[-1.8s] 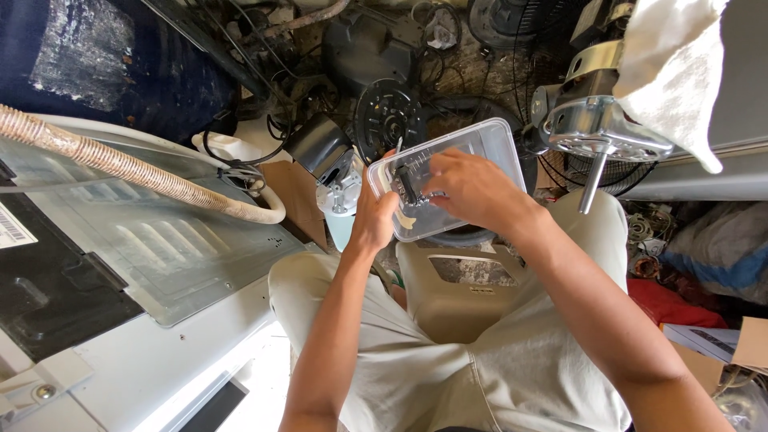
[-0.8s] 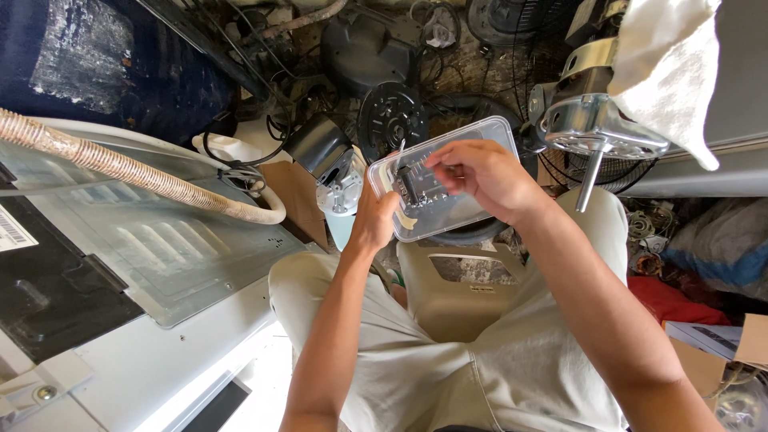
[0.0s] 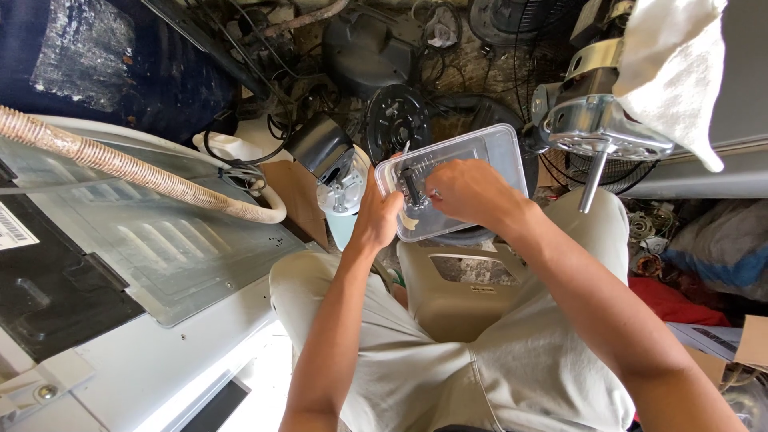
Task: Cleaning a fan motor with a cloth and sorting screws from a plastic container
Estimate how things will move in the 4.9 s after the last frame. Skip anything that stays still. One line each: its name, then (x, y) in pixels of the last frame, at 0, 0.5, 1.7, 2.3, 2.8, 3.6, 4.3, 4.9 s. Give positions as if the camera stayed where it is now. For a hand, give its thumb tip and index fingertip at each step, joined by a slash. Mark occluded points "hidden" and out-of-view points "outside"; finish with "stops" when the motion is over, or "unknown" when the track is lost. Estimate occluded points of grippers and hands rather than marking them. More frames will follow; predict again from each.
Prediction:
small black cylindrical part: (410, 186) (410, 186) (410, 186) (410, 186) (410, 186) (410, 186) (410, 186) (417, 172)
right hand: (438, 197)/(436, 195) (430, 205)/(426, 206) (432, 180)/(430, 193) (478, 191)/(481, 201) (455, 199)/(465, 204) (463, 189)/(464, 190) (436, 186)/(429, 200) (432, 201)/(430, 196)

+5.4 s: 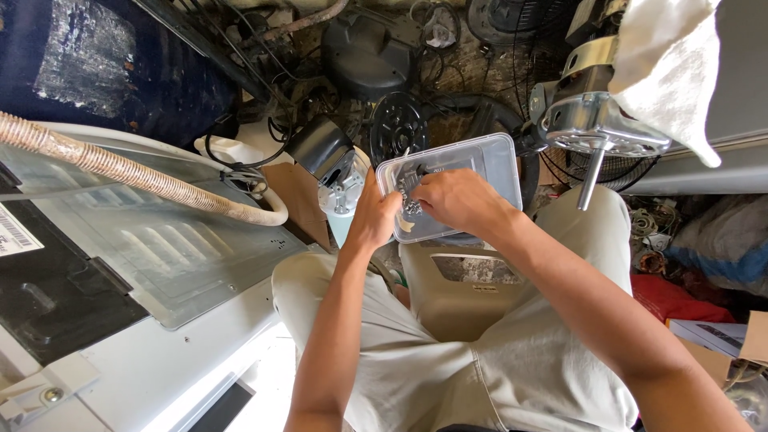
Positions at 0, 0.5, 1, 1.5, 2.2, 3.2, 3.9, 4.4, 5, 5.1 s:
left hand: (393, 205)/(389, 165) (390, 208)/(387, 168) (391, 208)/(391, 171) (392, 204)/(395, 171) (397, 189)/(396, 159) (390, 204)/(381, 157) stops
right hand: (427, 201)/(429, 203) (437, 197)/(435, 194) (419, 204)/(424, 203) (442, 175)/(418, 174) (458, 187)/(398, 177) (439, 188)/(452, 191) (462, 196)/(465, 197) (468, 194)/(474, 198) (437, 203)/(427, 209) (434, 205)/(426, 209)

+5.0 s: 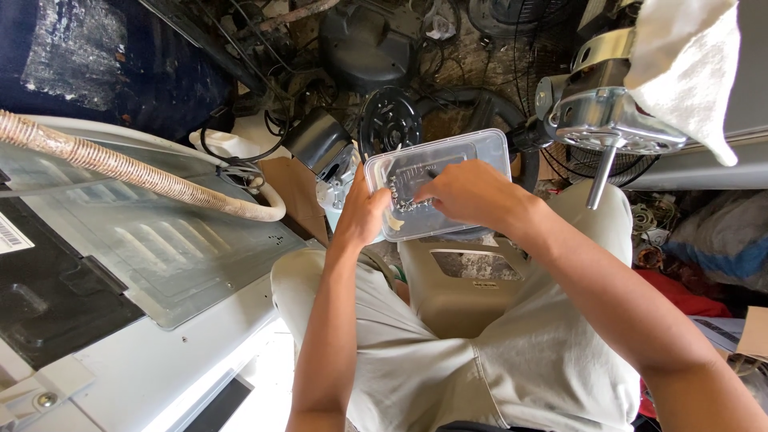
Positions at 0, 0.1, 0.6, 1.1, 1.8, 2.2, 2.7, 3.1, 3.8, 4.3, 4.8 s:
clear plastic container: (439, 184) (439, 186) (438, 187) (439, 185) (444, 205) (439, 193) (437, 191) (438, 204) (436, 194) stops
left hand: (385, 204)/(384, 161) (386, 202)/(384, 159) (386, 203)/(384, 160) (385, 202)/(384, 164) (389, 206)/(392, 169) (387, 203)/(389, 171) (384, 203)/(385, 174) (387, 203)/(390, 179) (388, 200)/(392, 177) (385, 203)/(388, 177) (384, 204)/(386, 185)
right hand: (437, 199)/(426, 205) (434, 201)/(426, 205) (437, 196)/(431, 201) (424, 188)/(427, 192) (420, 219)/(420, 217) (420, 193)/(418, 193) (415, 199)/(424, 195) (426, 216)/(429, 217) (436, 175)/(430, 178) (409, 172)/(421, 185) (415, 181)/(431, 191)

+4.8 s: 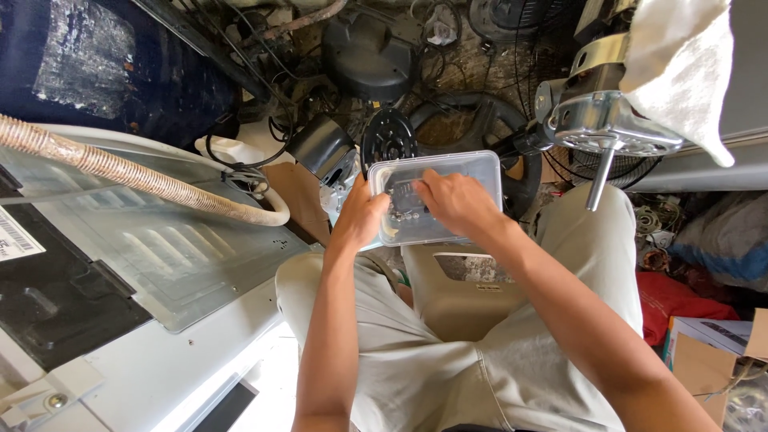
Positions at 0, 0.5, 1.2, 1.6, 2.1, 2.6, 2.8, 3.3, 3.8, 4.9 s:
left hand: (386, 207)/(388, 188) (386, 204)/(387, 178) (388, 208)/(386, 186) (387, 205)/(387, 184) (394, 199)/(391, 177) (380, 207)/(385, 187) (393, 201)/(402, 180) (394, 200)/(399, 178) (390, 204)/(396, 189) (392, 207)/(391, 192)
right hand: (417, 185)/(433, 195) (456, 187)/(457, 187) (452, 199)/(449, 209) (418, 199)/(417, 209) (433, 174)/(411, 184) (429, 173)/(389, 163) (425, 182)/(391, 162) (431, 188)/(396, 163) (430, 181)/(393, 163) (446, 178)/(414, 167)

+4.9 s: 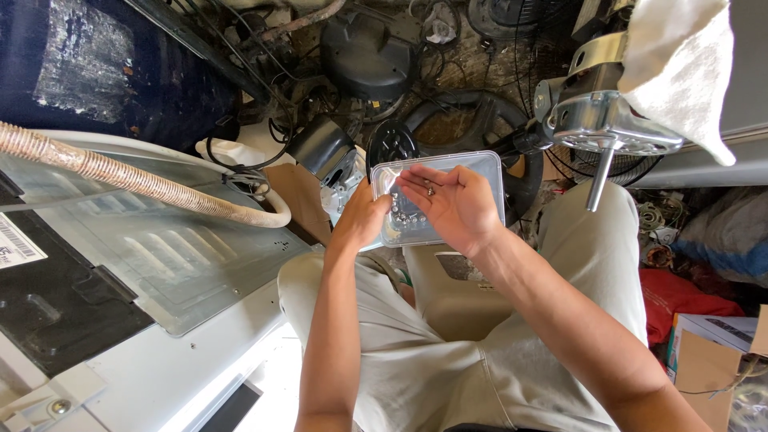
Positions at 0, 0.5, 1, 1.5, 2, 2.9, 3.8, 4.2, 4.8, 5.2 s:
left hand: (391, 210)/(391, 194) (388, 207)/(395, 192) (386, 206)/(388, 185) (382, 208)/(383, 188) (381, 208)/(381, 187) (381, 206)/(383, 186) (374, 205)/(377, 185) (376, 207)/(379, 182) (376, 206)/(377, 187) (378, 207)/(378, 192)
right hand: (446, 180)/(413, 170) (440, 189)/(399, 179) (410, 219)/(426, 206) (423, 208)/(421, 204) (429, 204)/(425, 201) (412, 207)/(419, 200) (413, 196)/(391, 194) (451, 202)/(449, 202) (452, 175)/(427, 163) (461, 199)/(463, 200)

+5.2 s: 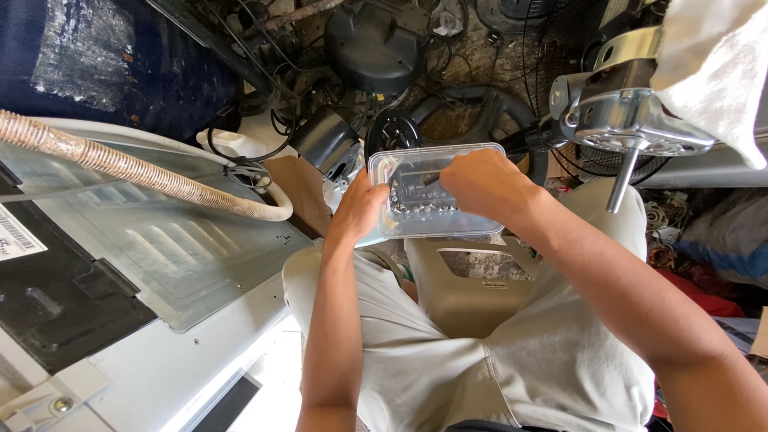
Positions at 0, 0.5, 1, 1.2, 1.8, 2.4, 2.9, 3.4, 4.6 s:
right hand: (468, 194)/(469, 195) (456, 177)/(466, 180) (454, 199)/(461, 191) (436, 205)/(455, 191) (421, 202)/(433, 189) (407, 205)/(415, 199) (414, 193)/(407, 187) (418, 183)/(403, 179) (407, 191)/(410, 191)

